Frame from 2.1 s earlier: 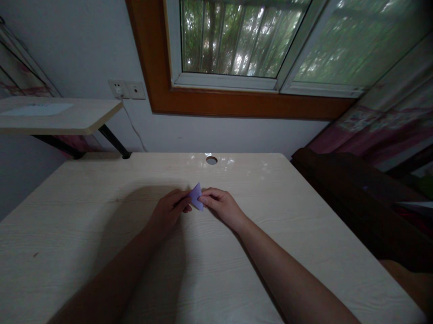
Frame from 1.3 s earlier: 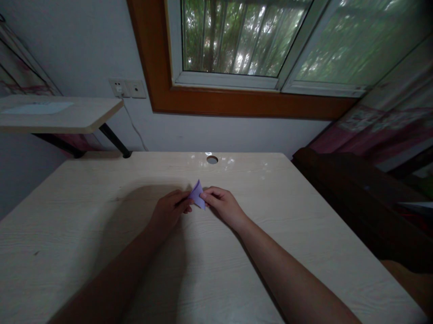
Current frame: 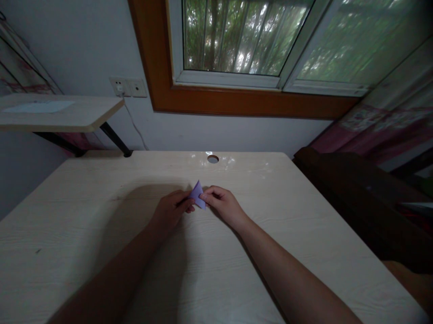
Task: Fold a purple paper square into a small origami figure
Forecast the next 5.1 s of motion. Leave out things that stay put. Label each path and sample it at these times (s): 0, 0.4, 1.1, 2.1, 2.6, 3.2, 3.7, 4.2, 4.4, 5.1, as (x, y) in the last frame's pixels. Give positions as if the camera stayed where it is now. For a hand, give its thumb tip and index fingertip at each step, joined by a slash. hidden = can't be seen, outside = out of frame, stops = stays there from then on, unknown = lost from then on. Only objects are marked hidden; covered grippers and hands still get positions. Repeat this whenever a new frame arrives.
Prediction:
purple folded paper: (197, 195) (198, 195) (201, 195) (200, 196) (201, 199) (198, 205) stops

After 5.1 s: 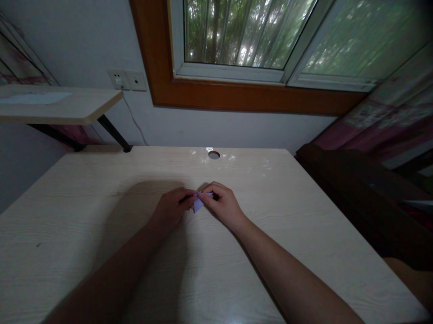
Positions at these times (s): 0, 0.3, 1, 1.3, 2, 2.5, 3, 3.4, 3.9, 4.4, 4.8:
left hand: (195, 199)/(198, 195) (194, 196)/(194, 196) (193, 195)/(192, 199) (193, 195)/(191, 199) (191, 191)/(189, 197) (193, 196)/(191, 203) (192, 194)/(191, 200) (193, 195)/(190, 201) (191, 194)/(190, 200) (192, 194)/(191, 200) (195, 197)/(192, 201)
right hand: (200, 194)/(201, 198) (200, 196)/(203, 183) (200, 198)/(201, 186) (200, 198)/(201, 187) (203, 193)/(206, 179) (205, 191)/(208, 181) (202, 195)/(207, 177) (208, 187)/(213, 177) (217, 180)/(221, 173) (202, 192)/(203, 198) (201, 195)/(201, 199)

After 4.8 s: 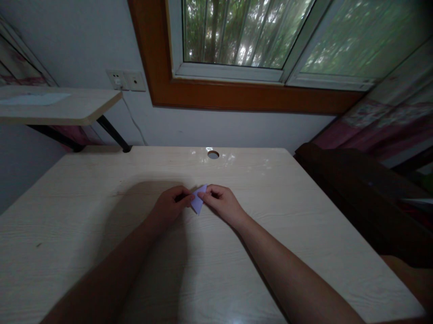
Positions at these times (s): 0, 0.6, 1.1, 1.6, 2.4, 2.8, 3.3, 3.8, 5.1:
purple folded paper: (198, 199) (196, 194) (193, 190) (192, 189) (196, 187) (198, 185) (199, 190) (200, 191) (197, 193)
left hand: (194, 197)/(191, 201) (191, 193)/(190, 198) (188, 189)/(187, 194) (187, 187)/(186, 193) (188, 188)/(188, 193) (191, 192)/(190, 193) stops
right hand: (200, 194)/(200, 199) (205, 187)/(202, 193) (200, 193)/(198, 197) (197, 199)/(195, 203) (201, 192)/(199, 197) stops

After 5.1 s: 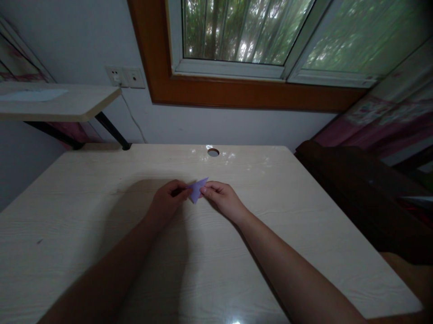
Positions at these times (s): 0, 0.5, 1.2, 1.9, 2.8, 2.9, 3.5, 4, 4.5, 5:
purple folded paper: (197, 190) (198, 189) (190, 195) (189, 190) (199, 195) (199, 193) (198, 192) (200, 196) (193, 187) (197, 194)
left hand: (191, 190)/(189, 192) (193, 194)/(190, 195) (187, 186)/(183, 191) (183, 182)/(182, 187) (192, 192)/(191, 197) (189, 190)/(189, 195) (193, 190)/(193, 188) (195, 195)/(195, 197) (186, 188)/(185, 191) (194, 192)/(192, 194)
right hand: (201, 189)/(198, 193) (203, 187)/(201, 190) (201, 194)/(198, 198) (199, 191)/(196, 190) (204, 189)/(201, 190) (206, 186)/(204, 188) (205, 186)/(202, 188) (200, 195)/(198, 195) (219, 179)/(216, 179) (204, 189)/(200, 190)

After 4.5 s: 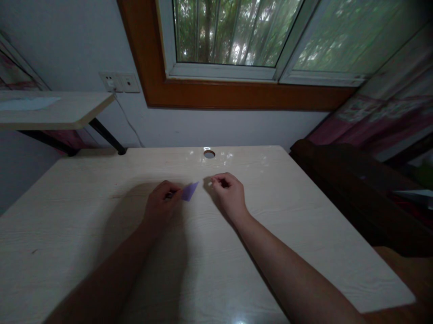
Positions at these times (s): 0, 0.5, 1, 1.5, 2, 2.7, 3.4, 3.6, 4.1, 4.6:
purple folded paper: (189, 191) (192, 198) (194, 191) (197, 184) (194, 190) (190, 194) (189, 192) (190, 190) (188, 188) (193, 189)
left hand: (181, 191)/(181, 195) (189, 195)/(188, 197) (180, 190)/(179, 193) (171, 184)/(172, 185) (189, 198)/(193, 181) (185, 191)/(185, 197) (184, 190)/(185, 197) (183, 188)/(184, 194) (181, 186)/(181, 184) (188, 193)/(184, 180)
right hand: (214, 181)/(210, 182) (199, 192)/(195, 193) (208, 185)/(205, 186) (214, 179)/(212, 182) (208, 184)/(207, 186) (204, 184)/(202, 187) (199, 192)/(197, 184) (201, 189)/(201, 179) (199, 192)/(194, 184) (198, 190)/(200, 187)

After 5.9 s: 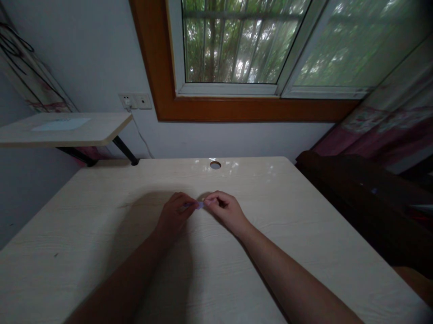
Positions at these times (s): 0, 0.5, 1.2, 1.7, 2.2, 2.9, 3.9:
left hand: (198, 205)/(197, 205) (197, 205)/(196, 206) (190, 198)/(191, 201) (184, 195)/(184, 191) (194, 205)/(195, 207) (196, 208)/(198, 210) (186, 200)/(185, 203)
right hand: (206, 202)/(204, 203) (205, 203)/(203, 205) (211, 196)/(208, 197) (212, 196)/(210, 197) (207, 202)/(205, 203) (201, 209)/(198, 209) (210, 195)/(208, 196)

